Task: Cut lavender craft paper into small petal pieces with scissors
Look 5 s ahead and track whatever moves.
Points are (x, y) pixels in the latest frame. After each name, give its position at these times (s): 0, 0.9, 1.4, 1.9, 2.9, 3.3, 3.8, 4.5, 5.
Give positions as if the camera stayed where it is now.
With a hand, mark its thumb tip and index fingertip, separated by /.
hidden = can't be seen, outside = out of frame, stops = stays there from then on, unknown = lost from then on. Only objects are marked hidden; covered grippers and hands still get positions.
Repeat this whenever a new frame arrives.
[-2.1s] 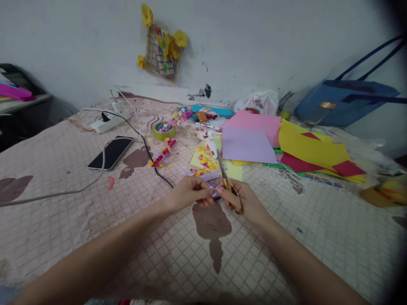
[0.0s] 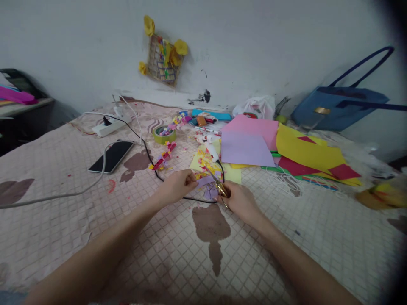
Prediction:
gold-handled scissors: (219, 186) (226, 181) (230, 180) (230, 180) stops
left hand: (198, 183)/(193, 183) (211, 194)/(209, 197) (213, 189)/(213, 184) (214, 195)/(216, 191) (217, 193)/(211, 192) (217, 194)/(210, 187) (217, 193)/(211, 189) (217, 195)/(214, 200) (219, 196)/(212, 201)
right hand: (217, 196)/(221, 195) (217, 190)/(220, 194) (220, 188)/(220, 192) (220, 189)/(225, 196) (218, 190)/(222, 199) (219, 188)/(225, 202) (217, 190)/(218, 194) (219, 188)/(222, 197) (219, 186)/(226, 201)

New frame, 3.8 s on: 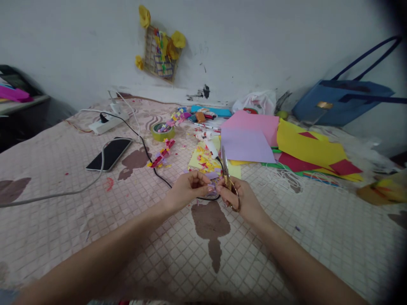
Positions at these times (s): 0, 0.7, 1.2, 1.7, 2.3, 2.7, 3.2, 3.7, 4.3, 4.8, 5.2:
gold-handled scissors: (227, 178) (228, 177) (226, 176) (226, 178) (223, 178) (223, 180) (224, 179) (225, 179) (218, 192) stops
small lavender paper piece: (212, 187) (211, 187) (211, 187) (212, 187) (211, 191) (211, 191) (211, 189) (210, 187) (202, 169) stops
left hand: (216, 191)/(210, 186) (216, 192)/(213, 197) (218, 193)/(211, 198) (216, 189)/(214, 196) (216, 193)/(212, 199) (215, 188)/(210, 195) (216, 187)/(210, 194) (217, 192)/(210, 197) (203, 168)/(200, 175) stops
right hand: (216, 187)/(217, 191) (218, 185)/(222, 194) (218, 183)/(225, 198) (215, 186)/(218, 193) (214, 189)/(218, 195) (213, 190)/(217, 197) (215, 189)/(218, 195) (215, 188)/(219, 195) (212, 190)/(214, 205) (211, 192)/(214, 207) (210, 194)/(215, 208)

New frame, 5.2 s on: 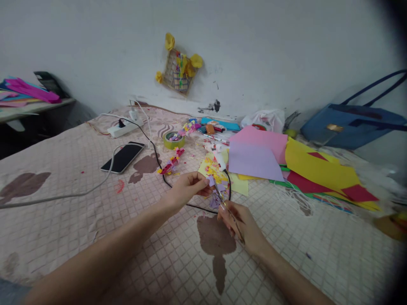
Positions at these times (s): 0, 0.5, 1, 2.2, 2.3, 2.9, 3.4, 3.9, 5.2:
gold-handled scissors: (225, 206) (225, 206) (225, 203) (231, 194) (233, 194) (228, 199) (231, 198) (234, 195) (228, 202)
small lavender paper piece: (212, 181) (211, 181) (211, 182) (219, 200) (220, 197) (219, 204) (219, 202) (221, 201) (214, 182)
left hand: (212, 181)/(208, 185) (211, 181)/(207, 185) (211, 181)/(207, 186) (221, 196)/(216, 201) (219, 193)/(215, 200) (220, 199)/(219, 202) (217, 200)/(217, 203) (225, 200)/(217, 206) (212, 182)/(210, 187)
right hand: (219, 206)/(222, 222) (219, 207)/(222, 222) (220, 205)/(223, 221) (220, 201)/(223, 207) (222, 200)/(225, 206) (219, 206)/(223, 210) (220, 205)/(224, 210) (225, 201)/(227, 209) (224, 203)/(223, 219)

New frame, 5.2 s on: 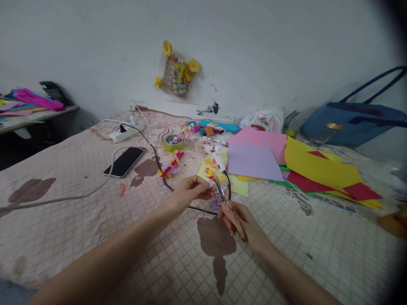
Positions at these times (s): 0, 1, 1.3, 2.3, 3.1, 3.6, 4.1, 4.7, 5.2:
gold-handled scissors: (226, 203) (224, 208) (224, 207) (232, 194) (234, 195) (231, 198) (229, 198) (228, 199) (240, 182)
small lavender paper piece: (212, 184) (210, 183) (211, 183) (218, 201) (219, 200) (221, 201) (221, 204) (222, 209) (226, 191)
left hand: (211, 184)/(209, 189) (210, 183)/(207, 187) (210, 183)/(207, 187) (220, 195)/(218, 205) (218, 193)/(217, 205) (222, 203)/(220, 203) (222, 205)/(222, 204) (223, 208)/(225, 206) (200, 180)/(201, 179)
right hand: (223, 204)/(223, 220) (218, 210)/(223, 224) (218, 210)/(225, 224) (222, 201)/(225, 208) (224, 201)/(228, 209) (224, 201)/(229, 213) (223, 203)/(228, 213) (224, 204)/(229, 213) (229, 188)/(232, 195)

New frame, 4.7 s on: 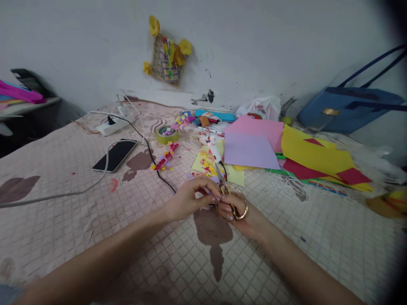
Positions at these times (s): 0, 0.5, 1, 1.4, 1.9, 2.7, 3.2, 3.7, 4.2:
gold-handled scissors: (224, 189) (236, 172) (229, 178) (228, 182) (239, 176) (232, 183) (234, 185) (227, 194) (221, 200)
small lavender paper piece: (218, 199) (222, 181) (224, 183) (215, 191) (220, 185) (217, 190) (218, 196) (211, 181) (209, 176)
left hand: (219, 198)/(220, 197) (195, 171)/(196, 170) (203, 178)/(202, 180) (217, 189)/(211, 196) (223, 184)/(216, 190) (221, 190)/(215, 195) (220, 194)/(215, 199) (212, 178)/(208, 183) (208, 174)/(206, 179)
right hand: (220, 194)/(225, 203) (225, 178)/(228, 185) (220, 187)/(222, 191) (220, 189)/(223, 196) (228, 182)/(229, 192) (223, 189)/(222, 197) (222, 192)/(223, 199) (221, 195)/(225, 212) (214, 201)/(221, 215)

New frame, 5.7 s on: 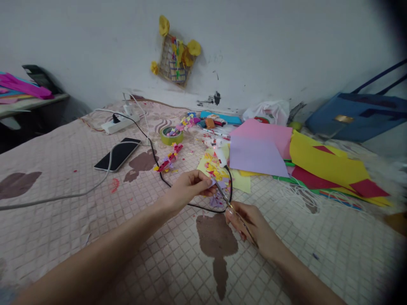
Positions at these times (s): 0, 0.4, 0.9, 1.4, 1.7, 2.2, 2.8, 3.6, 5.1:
gold-handled scissors: (231, 208) (231, 206) (231, 203) (239, 192) (240, 191) (239, 191) (239, 192) (240, 191) (232, 199)
small lavender paper piece: (213, 181) (213, 181) (214, 180) (223, 201) (224, 201) (224, 202) (223, 200) (222, 196) (216, 187)
left hand: (215, 181)/(211, 185) (215, 181)/(211, 185) (215, 182)/(210, 185) (226, 197)/(221, 205) (227, 200)/(220, 206) (226, 201)/(220, 206) (227, 201)/(219, 206) (224, 196)/(217, 201) (218, 186)/(212, 190)
right hand: (225, 208)/(232, 224) (225, 210)/(235, 225) (228, 206)/(235, 222) (227, 201)/(230, 209) (230, 200)/(232, 209) (229, 200)/(231, 209) (228, 201)/(229, 207) (230, 199)/(230, 206) (224, 204)/(231, 222)

